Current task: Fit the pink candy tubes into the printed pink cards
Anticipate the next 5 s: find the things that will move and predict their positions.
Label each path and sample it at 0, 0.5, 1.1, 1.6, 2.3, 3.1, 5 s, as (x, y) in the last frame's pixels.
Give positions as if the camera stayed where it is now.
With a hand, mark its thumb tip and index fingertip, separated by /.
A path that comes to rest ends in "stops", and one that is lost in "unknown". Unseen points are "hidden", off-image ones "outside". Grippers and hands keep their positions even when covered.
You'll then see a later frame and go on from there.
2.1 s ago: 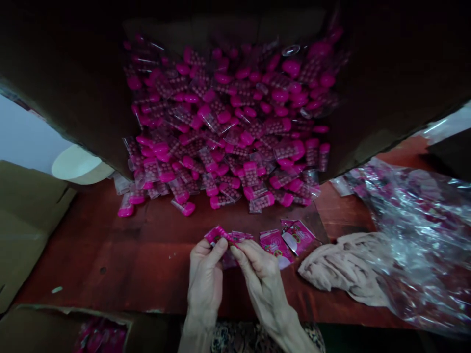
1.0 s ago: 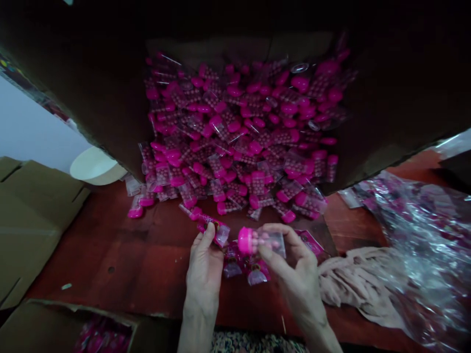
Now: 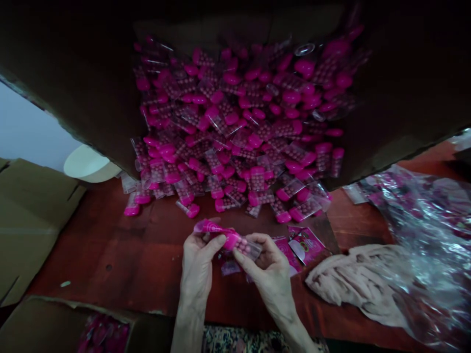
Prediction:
printed pink card: (209, 229) (209, 234) (215, 232) (219, 230) (215, 240) (216, 236) hidden
pink-capped candy tube: (242, 244) (242, 251) (237, 254) (239, 249) (237, 260) (234, 259) hidden
left hand: (227, 234)/(221, 234) (229, 241)/(223, 235) (228, 241)/(227, 241) (232, 241)/(237, 234) (233, 248)/(242, 246) (227, 250)/(235, 243) unknown
right hand: (237, 251)/(247, 242) (236, 257)/(241, 244) (233, 261)/(232, 251) (235, 255)/(233, 263) (228, 265)/(226, 267) (226, 266)/(223, 259) (306, 279)/(311, 264)

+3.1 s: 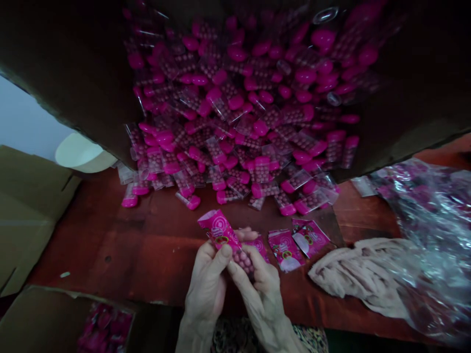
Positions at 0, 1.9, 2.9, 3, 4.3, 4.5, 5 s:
printed pink card: (258, 246) (258, 246) (258, 246) (270, 265) (265, 260) (261, 248) (242, 237)
pink-capped candy tube: (284, 203) (284, 203) (284, 203) (284, 203) (284, 203) (284, 203) (271, 209)
right hand: (229, 260)/(226, 253) (313, 274)/(318, 258) (339, 278)/(330, 265) (274, 266)/(269, 257) (260, 255)/(251, 256) (263, 246)/(252, 244) (274, 220)/(268, 214)

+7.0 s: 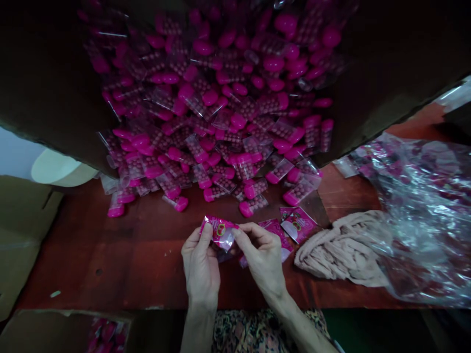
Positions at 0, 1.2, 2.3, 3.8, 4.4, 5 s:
printed pink card: (221, 232) (201, 233) (212, 230) (225, 223) (211, 220) (217, 226)
pink-capped candy tube: (253, 205) (247, 207) (238, 246) (245, 243) (232, 234) (230, 239)
left hand: (212, 222)/(214, 225) (190, 223)/(192, 224) (203, 218)/(204, 224) (233, 229)/(230, 223) (221, 223)/(226, 225) (225, 233)/(232, 243)
right hand: (231, 230)/(231, 234) (245, 211)/(248, 207) (230, 247)/(238, 237) (238, 239)/(244, 230) (232, 242)/(237, 227) (225, 246)/(232, 249)

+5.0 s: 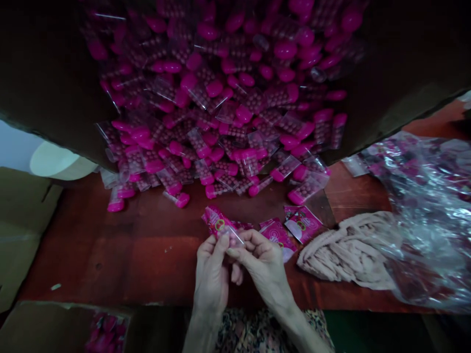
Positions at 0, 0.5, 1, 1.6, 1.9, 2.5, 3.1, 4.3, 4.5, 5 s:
printed pink card: (219, 225) (217, 235) hidden hidden hidden hidden hidden hidden hidden hidden
pink-capped candy tube: (233, 238) (228, 250) hidden hidden hidden hidden hidden hidden hidden hidden
printed pink card: (248, 244) (248, 244) (248, 244) (245, 239) (247, 244) (243, 237) (235, 230) (230, 215) (230, 212) (234, 215)
pink-capped candy tube: (307, 190) (307, 190) (307, 190) (307, 190) (307, 190) (307, 190) (305, 187) (249, 246) stops
left hand: (227, 232)/(234, 242) (227, 250)/(231, 253) (106, 307)/(115, 302) (224, 241)/(230, 247) (238, 237)/(233, 234) (245, 229)/(241, 224) (229, 217)/(225, 214) (235, 217)/(232, 216) (242, 220)/(242, 219) (242, 221)/(247, 219)
right hand: (227, 246)/(235, 248) (215, 260)/(231, 271) (335, 269)/(327, 260) (255, 253)/(246, 252) (247, 259)/(252, 235) (253, 240)/(247, 259) (310, 193)/(299, 184) (259, 249)/(253, 265) (254, 248)/(251, 263) (255, 256)/(242, 250)

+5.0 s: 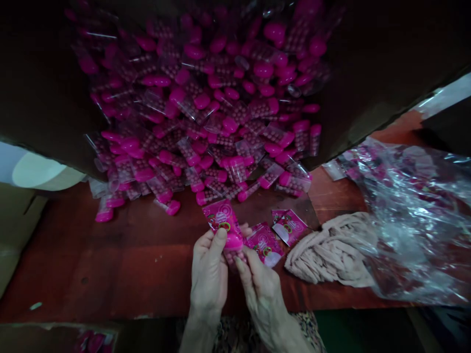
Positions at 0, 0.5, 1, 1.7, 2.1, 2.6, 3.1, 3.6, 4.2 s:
printed pink card: (222, 221) (214, 221) (228, 229) (210, 230) (198, 237) (198, 239) (205, 225) (200, 227) (204, 232)
pink-capped candy tube: (235, 249) (232, 247) (240, 254) (226, 257) (217, 263) (215, 264) (223, 251) (218, 250) (219, 253)
left hand: (227, 226)/(233, 224) (224, 223)/(235, 228) (246, 243)/(254, 248) (217, 233)/(230, 236) (210, 240)/(224, 238) (206, 246)/(225, 247) (215, 234)/(230, 229) (211, 234)/(221, 231) (214, 244)/(219, 249)
right hand: (242, 261)/(230, 255) (238, 257)/(226, 255) (248, 262)/(235, 250) (234, 262)/(222, 253) (232, 260)/(215, 257) (230, 267)/(215, 252) (229, 255)/(223, 243) (224, 263)/(223, 239) (215, 266)/(230, 251)

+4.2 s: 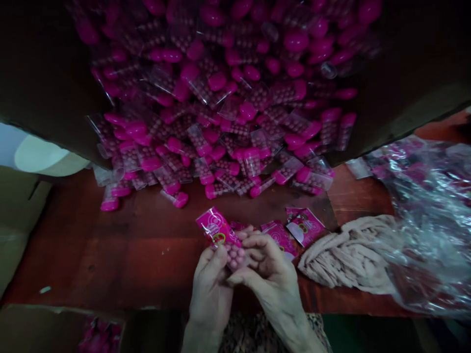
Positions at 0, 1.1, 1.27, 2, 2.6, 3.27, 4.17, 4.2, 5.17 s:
printed pink card: hidden (249, 247) (249, 247) (240, 242) (237, 250) (212, 243) (196, 230) (196, 230) (209, 228)
pink-capped candy tube: hidden hidden hidden (251, 205) (251, 205) (251, 205) (273, 245) (269, 249) (222, 260)
left hand: (228, 244)/(232, 248) (143, 268)/(144, 262) (198, 254)/(193, 245) (224, 244)/(224, 240) (231, 242)/(223, 237) (210, 230)/(204, 233) (183, 213)/(186, 215) (183, 213)/(186, 214) unknown
right hand: (230, 268)/(246, 251) (320, 172)/(324, 161) (290, 189)/(288, 183) (239, 247)/(237, 245) (237, 255)/(242, 239) (224, 241)/(225, 244) (271, 252)/(266, 231) (270, 259)/(264, 237) (226, 244)/(233, 221)

